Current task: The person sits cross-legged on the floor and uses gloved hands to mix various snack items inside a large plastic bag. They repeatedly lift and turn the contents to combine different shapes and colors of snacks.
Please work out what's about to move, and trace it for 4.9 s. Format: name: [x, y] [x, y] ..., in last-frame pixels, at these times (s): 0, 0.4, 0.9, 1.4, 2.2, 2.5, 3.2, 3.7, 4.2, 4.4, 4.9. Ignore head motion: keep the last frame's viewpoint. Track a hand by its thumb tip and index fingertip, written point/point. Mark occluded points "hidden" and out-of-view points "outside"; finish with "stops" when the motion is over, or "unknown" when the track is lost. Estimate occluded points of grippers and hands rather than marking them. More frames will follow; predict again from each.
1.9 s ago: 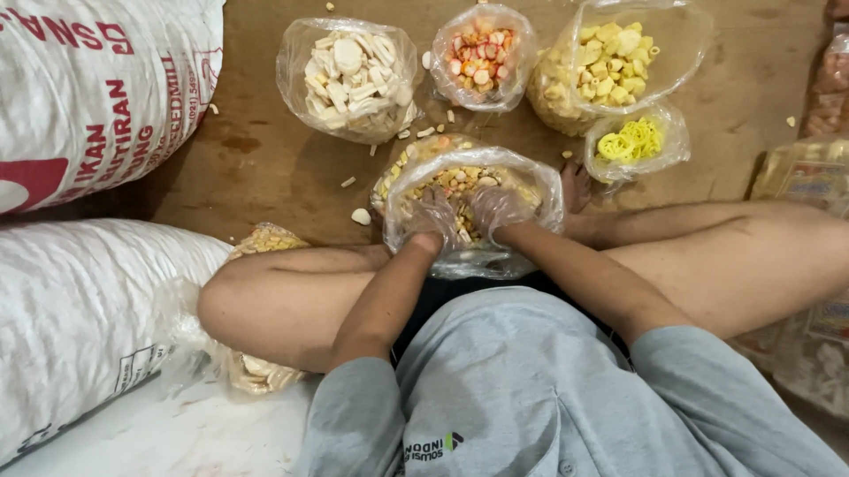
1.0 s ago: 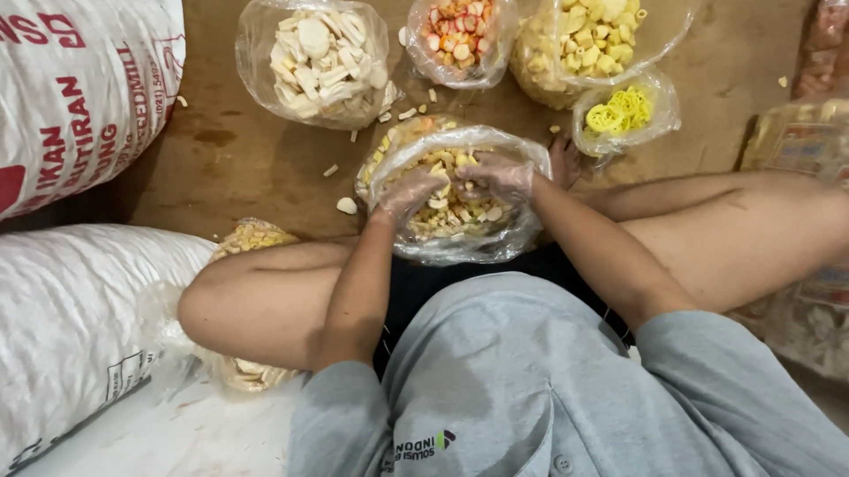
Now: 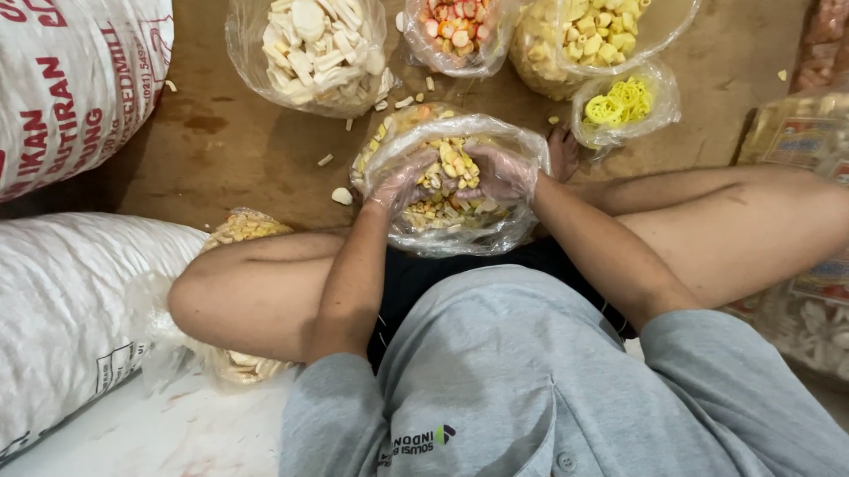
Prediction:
left hand: [439, 167]/[435, 148] [435, 175]/[439, 161] [440, 159]/[441, 155] [441, 145]/[445, 143] [453, 133]/[445, 135] [450, 145]/[447, 147] [452, 166]/[455, 152] [434, 172]/[436, 158] [409, 166]/[416, 166] [417, 175]/[426, 171] [446, 180]/[444, 166]
right hand: [459, 144]/[447, 160] [452, 153]/[458, 165] [569, 33]/[565, 45] outside [442, 188]/[451, 154] [463, 182]/[461, 154] [466, 173]/[468, 156] [470, 165]/[473, 147] [462, 158]/[470, 145] [464, 166]/[467, 151] [469, 168]/[471, 162]

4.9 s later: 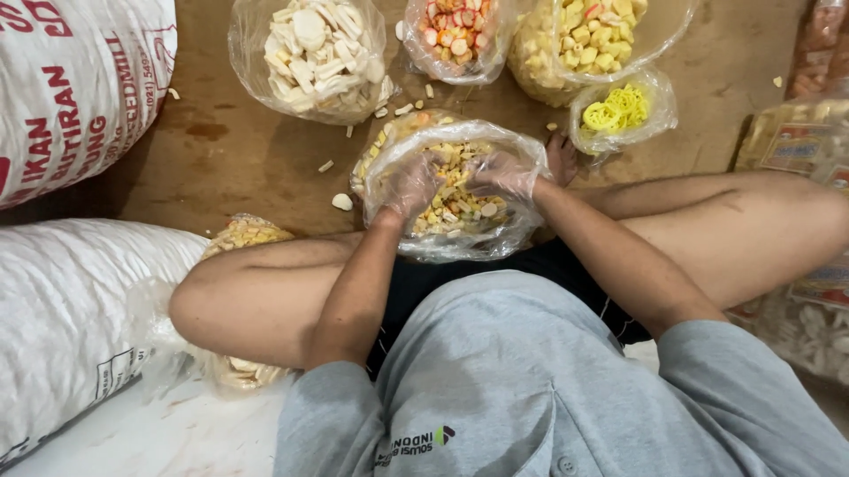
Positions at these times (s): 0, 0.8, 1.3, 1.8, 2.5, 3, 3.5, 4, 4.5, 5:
left hand: [446, 188]/[444, 174] [458, 149]/[457, 140] [451, 44]/[450, 21] [437, 155]/[425, 156] [425, 191]/[427, 197] [412, 174]/[415, 160] [402, 181]/[400, 178] [461, 171]/[464, 163] [326, 83]/[310, 55] [451, 144]/[445, 130]
right hand: [468, 177]/[470, 171] [464, 144]/[469, 146] [481, 31]/[480, 26] [437, 148]/[452, 163] [462, 183]/[470, 183] [474, 166]/[472, 172] [461, 174]/[464, 170] [458, 185]/[466, 185] [436, 205]/[432, 192] [428, 156]/[435, 143]

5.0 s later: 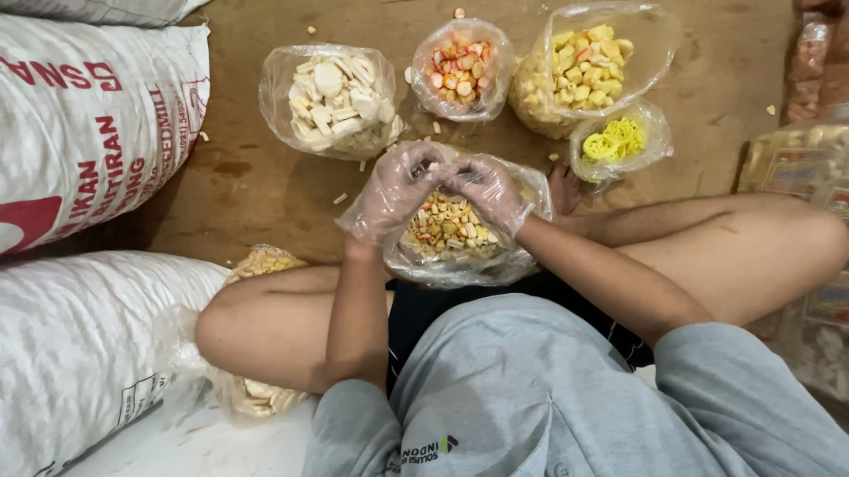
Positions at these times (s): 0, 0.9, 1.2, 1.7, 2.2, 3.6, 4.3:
left hand: [453, 175]/[447, 162] [385, 137]/[374, 128] [443, 221]/[438, 224] [431, 215]/[430, 223] [351, 114]/[342, 107] [421, 140]/[415, 144] [430, 207]/[429, 201]
right hand: [434, 186]/[439, 175] [452, 234]/[457, 235] [464, 232]/[470, 234] [454, 232]/[460, 221] [463, 194]/[457, 186] [455, 205]/[464, 213] [472, 204]/[476, 206]

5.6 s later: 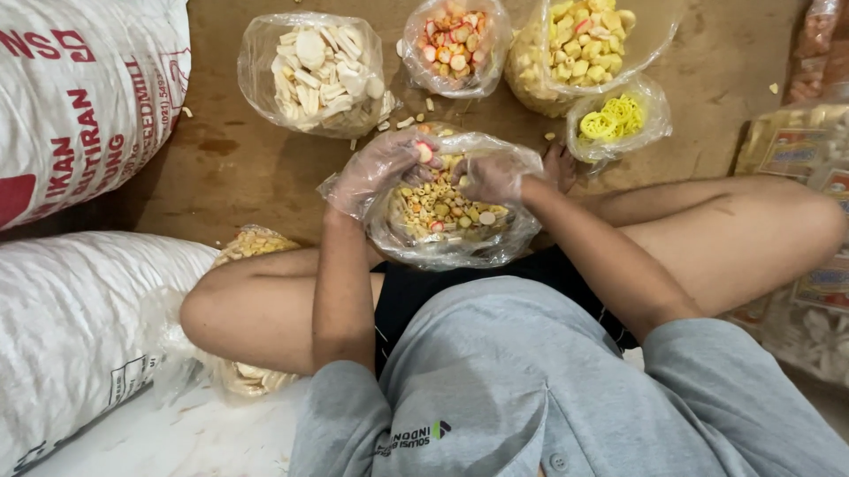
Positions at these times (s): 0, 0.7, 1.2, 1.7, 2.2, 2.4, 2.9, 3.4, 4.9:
red-rimmed round cracker: [423, 151] [427, 157] [436, 149] [437, 143] [452, 134] hidden hidden hidden hidden
left hand: [422, 151]/[435, 145] [427, 155]/[435, 146] [436, 148]/[448, 142] [438, 144]/[446, 136] [454, 141]/[449, 138] [444, 136]/[441, 135] [466, 192]/[447, 194] [440, 203]/[434, 208] [430, 200]/[427, 199]
right hand: [457, 203]/[455, 189] [457, 179]/[464, 164] [621, 27]/[593, 26] [586, 39]/[590, 39] [453, 142]/[442, 113] [450, 145]/[441, 124] [463, 106]/[462, 102] [464, 190]/[472, 190] [449, 179]/[452, 176]

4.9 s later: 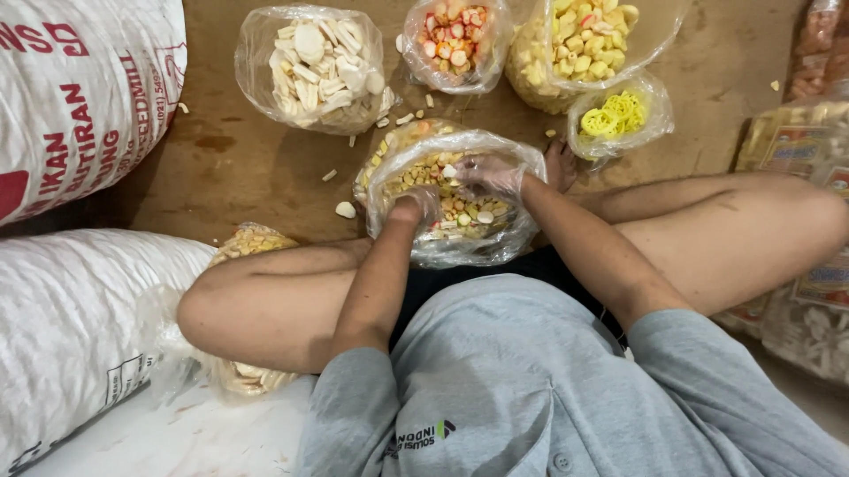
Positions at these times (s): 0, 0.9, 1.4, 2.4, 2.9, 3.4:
orange round cracker: hidden hidden hidden hidden [626, 23] [564, 82]
left hand: [430, 196]/[427, 195] [430, 194]/[427, 197] [443, 203]/[443, 210] [439, 194]/[441, 195] [442, 200]/[443, 196] [474, 158]/[474, 150]
right hand: [450, 174]/[453, 171] [465, 181]/[476, 180] [453, 198]/[466, 193] [474, 173]/[469, 165] [633, 34]/[642, 16] [570, 87]/[565, 68]

